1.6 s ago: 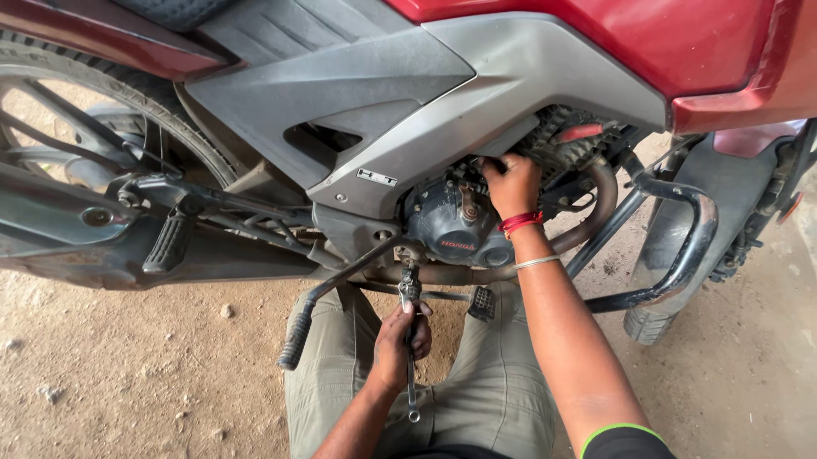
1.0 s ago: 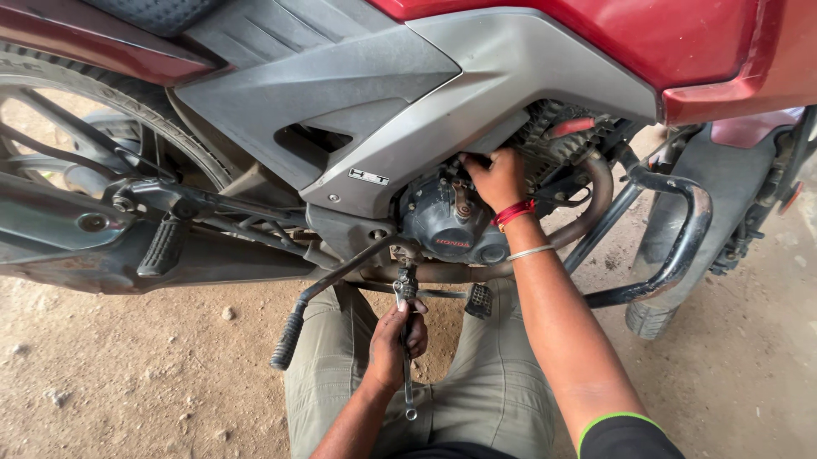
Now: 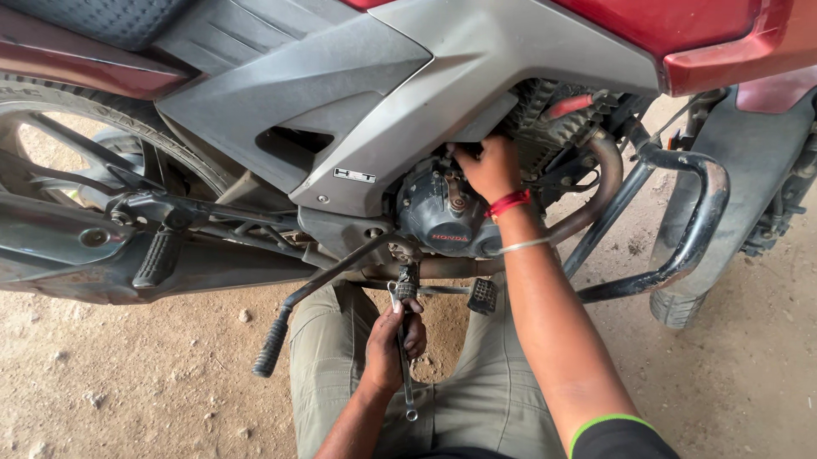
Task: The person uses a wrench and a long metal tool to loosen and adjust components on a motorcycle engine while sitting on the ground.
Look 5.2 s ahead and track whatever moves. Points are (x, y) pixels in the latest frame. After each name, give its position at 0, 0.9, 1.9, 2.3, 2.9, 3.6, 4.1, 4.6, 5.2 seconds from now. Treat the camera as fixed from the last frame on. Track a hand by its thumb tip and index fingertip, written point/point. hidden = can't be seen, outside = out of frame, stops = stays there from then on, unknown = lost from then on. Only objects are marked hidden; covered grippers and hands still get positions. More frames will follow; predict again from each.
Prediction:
metal ring wrench: (402, 353) (406, 349) (404, 349) (377, 326) (372, 313) (391, 333) (396, 337) (413, 350) (415, 348)
left hand: (396, 304)/(417, 309) (397, 302)/(421, 314) (391, 304)/(416, 318) (369, 301)/(398, 317) (365, 291)/(395, 311) (377, 305)/(407, 319) (383, 300)/(410, 315) (397, 304)/(420, 319) (401, 303)/(421, 320)
right hand: (448, 146)/(458, 135) (446, 145)/(463, 134) (451, 146)/(470, 136) (451, 144)/(466, 136) (456, 150)/(471, 136) (446, 150)/(462, 141) (448, 147)/(461, 131) (453, 146)/(471, 135) (453, 146)/(474, 128)

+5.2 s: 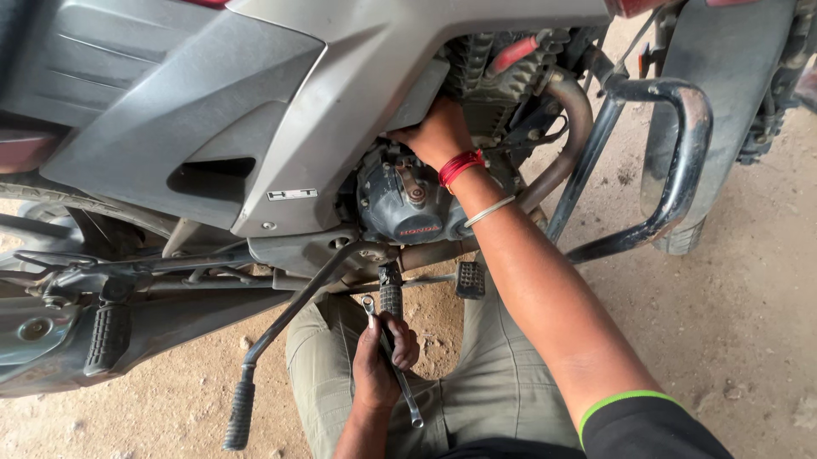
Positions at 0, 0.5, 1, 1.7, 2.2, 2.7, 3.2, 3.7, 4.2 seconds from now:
right hand: (392, 132)/(410, 106) (384, 136)/(392, 111) (389, 128)/(404, 105) (430, 139)/(432, 128) (416, 135)/(439, 132) (420, 130)/(440, 124) (419, 131)/(432, 128) (420, 134)/(430, 132) (419, 136)/(428, 136)

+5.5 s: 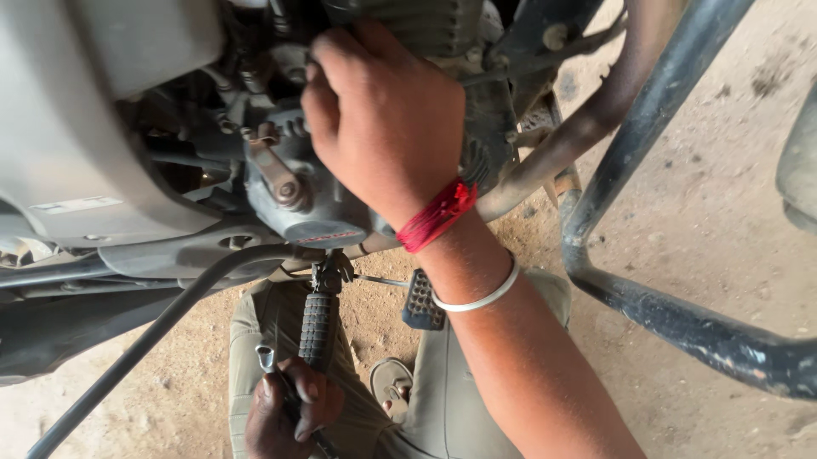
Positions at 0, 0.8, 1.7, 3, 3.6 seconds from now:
metal ring wrench: (297, 411) (331, 413) (374, 382) (275, 387) (272, 378)
left hand: (257, 382)/(307, 395) (333, 400)/(367, 430) (389, 325)/(414, 361) (284, 341)/(310, 380) (276, 334)/(306, 368)
right hand: (316, 68)/(327, 69) (291, 80)/(305, 62) (256, 87)/(261, 60) (205, 100)/(204, 63) (207, 94)/(220, 53)

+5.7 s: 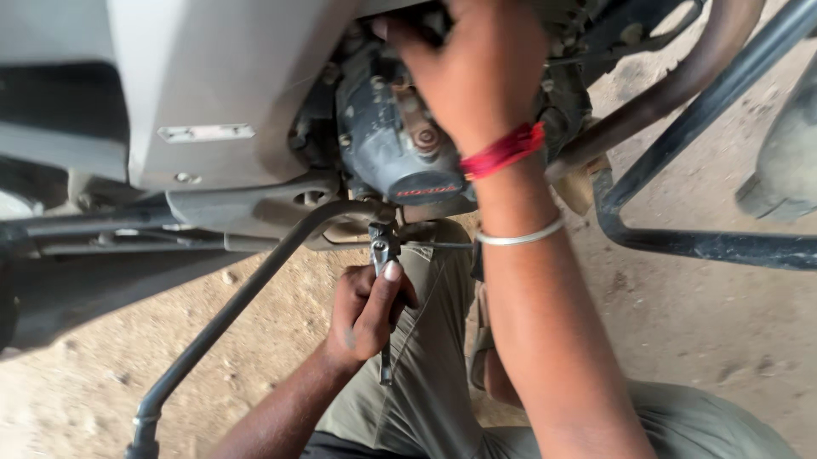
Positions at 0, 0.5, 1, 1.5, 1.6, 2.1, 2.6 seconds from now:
metal ring wrench: (384, 314) (391, 317) (401, 315) (398, 315) (396, 314) (399, 312) (405, 314)

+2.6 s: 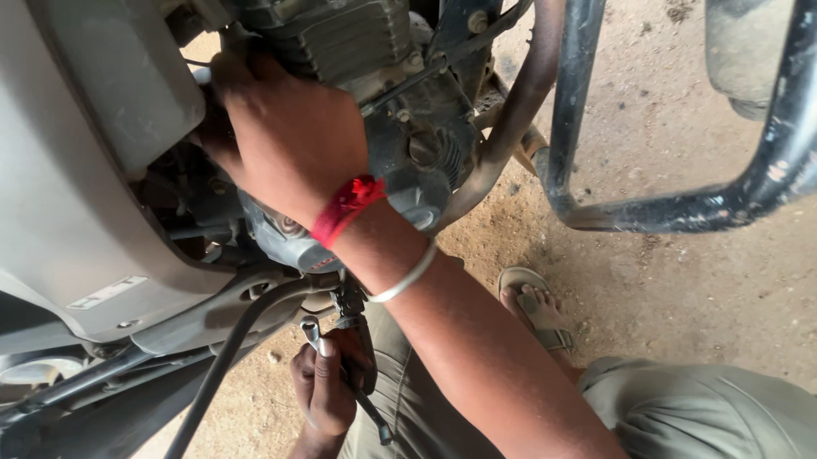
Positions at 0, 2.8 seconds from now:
metal ring wrench: (349, 382) (332, 379)
right hand: (208, 132)/(232, 103) (264, 72)/(274, 62)

